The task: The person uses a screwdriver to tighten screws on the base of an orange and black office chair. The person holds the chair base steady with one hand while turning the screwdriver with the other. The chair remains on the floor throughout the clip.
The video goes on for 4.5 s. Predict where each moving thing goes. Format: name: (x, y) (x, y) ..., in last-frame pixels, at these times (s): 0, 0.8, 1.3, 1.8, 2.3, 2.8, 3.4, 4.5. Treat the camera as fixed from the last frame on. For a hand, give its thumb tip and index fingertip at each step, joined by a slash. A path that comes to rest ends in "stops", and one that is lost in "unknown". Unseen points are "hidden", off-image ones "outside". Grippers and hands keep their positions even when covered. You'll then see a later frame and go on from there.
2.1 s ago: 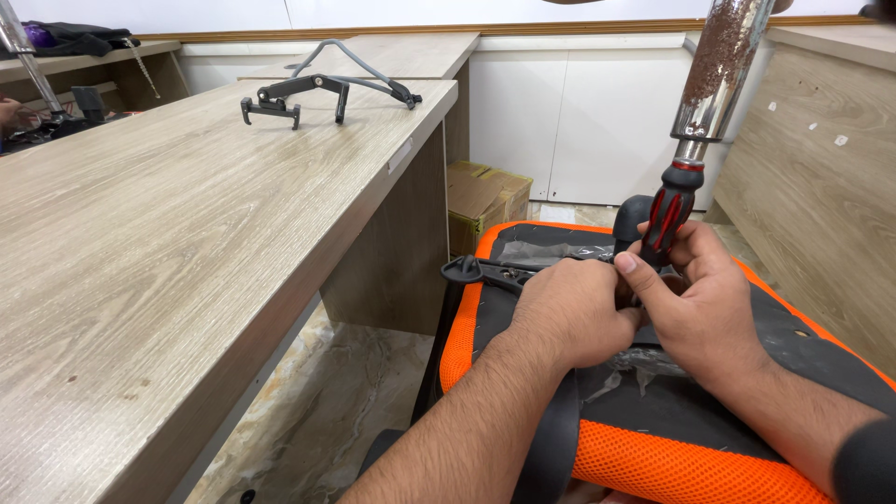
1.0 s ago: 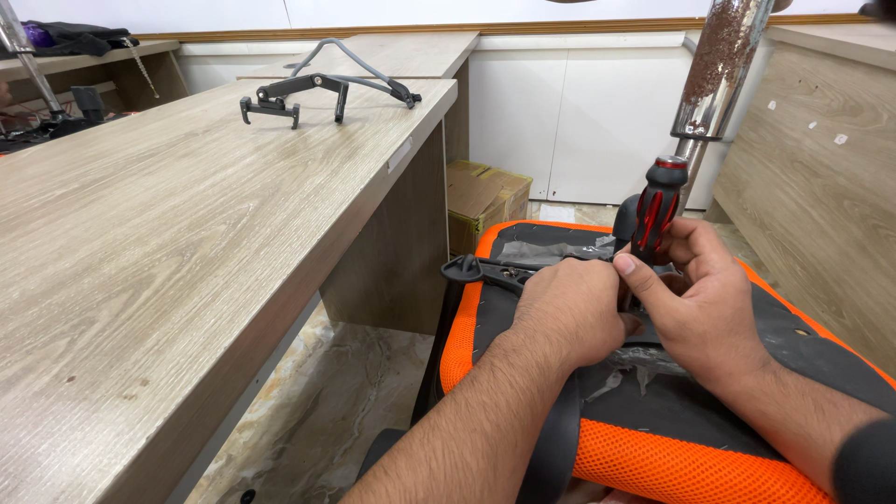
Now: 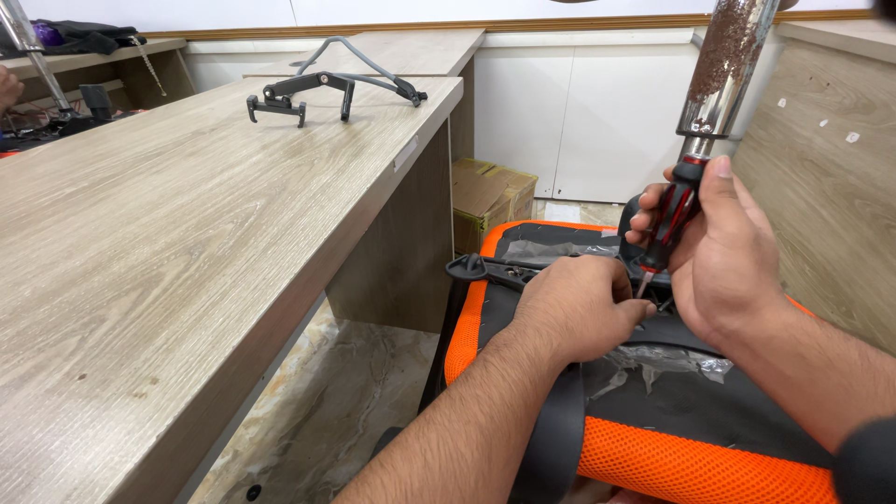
red and black screwdriver: (669, 225) (801, 268) (787, 265) (699, 254) (702, 246) (689, 231) stops
left hand: (651, 318)/(620, 314) (617, 316)/(639, 278) (657, 295)/(647, 282) (667, 298)/(657, 281) (669, 293)/(654, 292) (657, 291)/(656, 278) (654, 284)/(636, 301) (641, 309)/(643, 300)
right hand: (729, 159)/(673, 174) (878, 229)/(832, 246) (857, 214)/(800, 235) (750, 214)/(717, 227) (695, 239)/(700, 213) (666, 255)/(696, 205) (664, 257)/(695, 214) (661, 260)/(681, 206)

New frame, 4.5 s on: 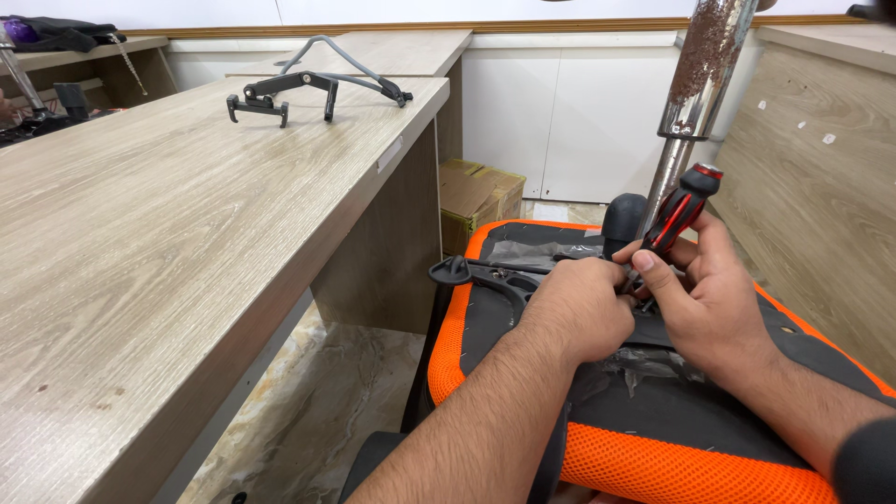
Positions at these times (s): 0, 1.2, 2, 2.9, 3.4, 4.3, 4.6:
right hand: (643, 260)/(662, 207) (639, 256)/(668, 206) (641, 257)/(674, 200) (631, 258)/(660, 216) (636, 256)/(651, 220) stops

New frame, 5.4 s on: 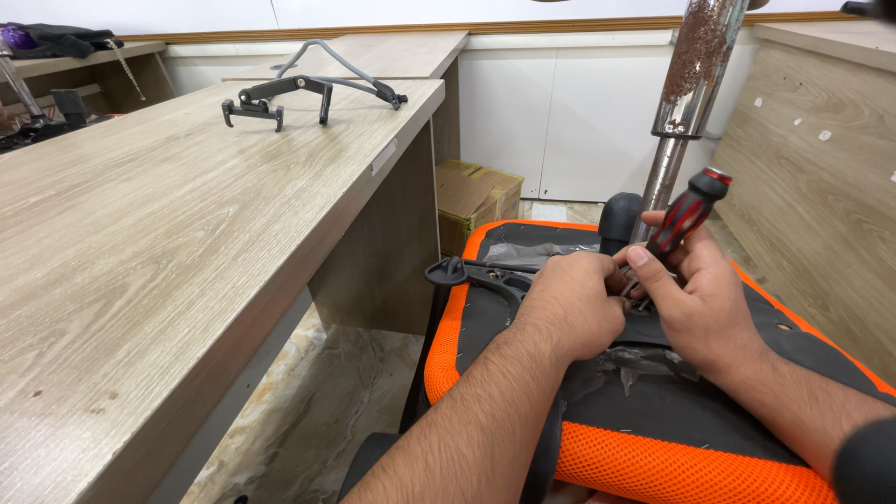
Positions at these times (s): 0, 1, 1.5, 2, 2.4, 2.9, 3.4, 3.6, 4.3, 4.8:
red and black screwdriver: (673, 231) (679, 233) (667, 224) (677, 229) (674, 226) (672, 227) (682, 238) (699, 235) (684, 262) (677, 269)
left hand: (622, 305)/(624, 298) (619, 308)/(619, 292) (626, 299)/(622, 292) (635, 308)/(621, 293) (634, 301)/(625, 288) (637, 293)/(630, 287) (664, 276)/(637, 258) (658, 271)/(659, 258) (657, 300)/(652, 271) (663, 298)/(642, 273)
right hand: (640, 253)/(646, 222) (656, 242)/(662, 209) (638, 247)/(664, 206) (640, 249)/(671, 195) (645, 241)/(654, 218) (653, 235)/(653, 215) (691, 225)/(710, 207) (693, 238)/(712, 212) (694, 240)/(685, 243) (692, 240)/(683, 247)

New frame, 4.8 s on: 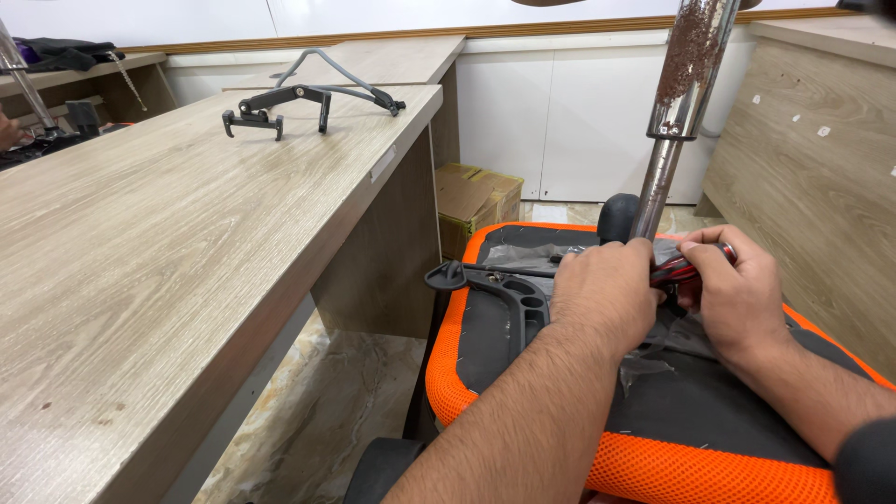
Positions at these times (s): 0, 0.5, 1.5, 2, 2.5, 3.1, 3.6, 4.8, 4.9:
left hand: (660, 298)/(639, 274) (652, 295)/(638, 267) (635, 290)/(637, 269) (630, 306)/(634, 272) (630, 307)/(633, 278) (629, 306)/(631, 277) (628, 307)/(630, 278) (643, 298)/(632, 272) (639, 299)/(633, 279)
right hand: (689, 240)/(679, 247) (684, 231)/(685, 234) (673, 239)/(688, 215) (681, 242)/(683, 237) (677, 239)/(681, 238) (686, 234)/(683, 241) (685, 239)/(681, 241) (679, 244)/(688, 231) (685, 243)/(687, 230)

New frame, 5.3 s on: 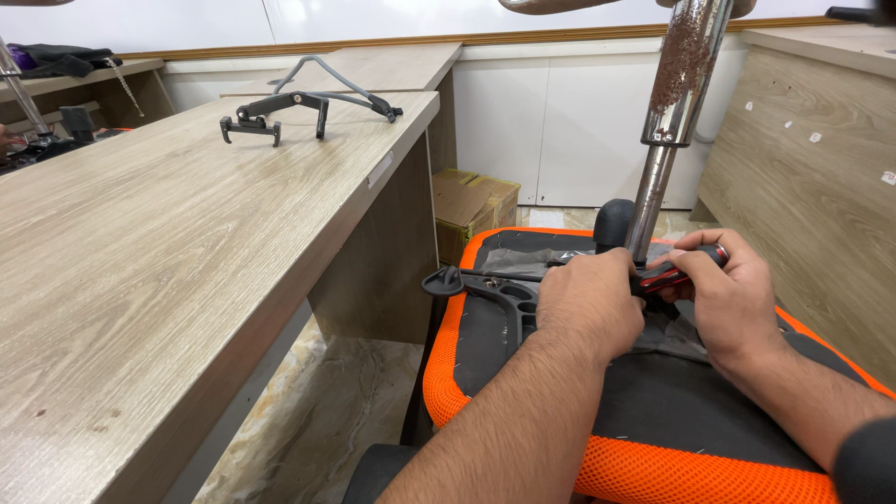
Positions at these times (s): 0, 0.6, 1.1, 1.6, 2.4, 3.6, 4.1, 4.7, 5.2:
left hand: (638, 309)/(625, 283) (636, 311)/(621, 284) (638, 310)/(624, 284) (635, 300)/(618, 275) (637, 303)/(621, 277) (631, 298)/(623, 278) (628, 294)/(620, 271) (635, 307)/(630, 278) (638, 309)/(631, 286)
right hand: (680, 249)/(677, 245) (680, 239)/(676, 245) (684, 237)/(679, 240) (672, 243)/(688, 226) (671, 248)/(680, 236) (669, 249)/(689, 232) (658, 252)/(684, 233) (673, 250)/(685, 231) (670, 252)/(684, 233)

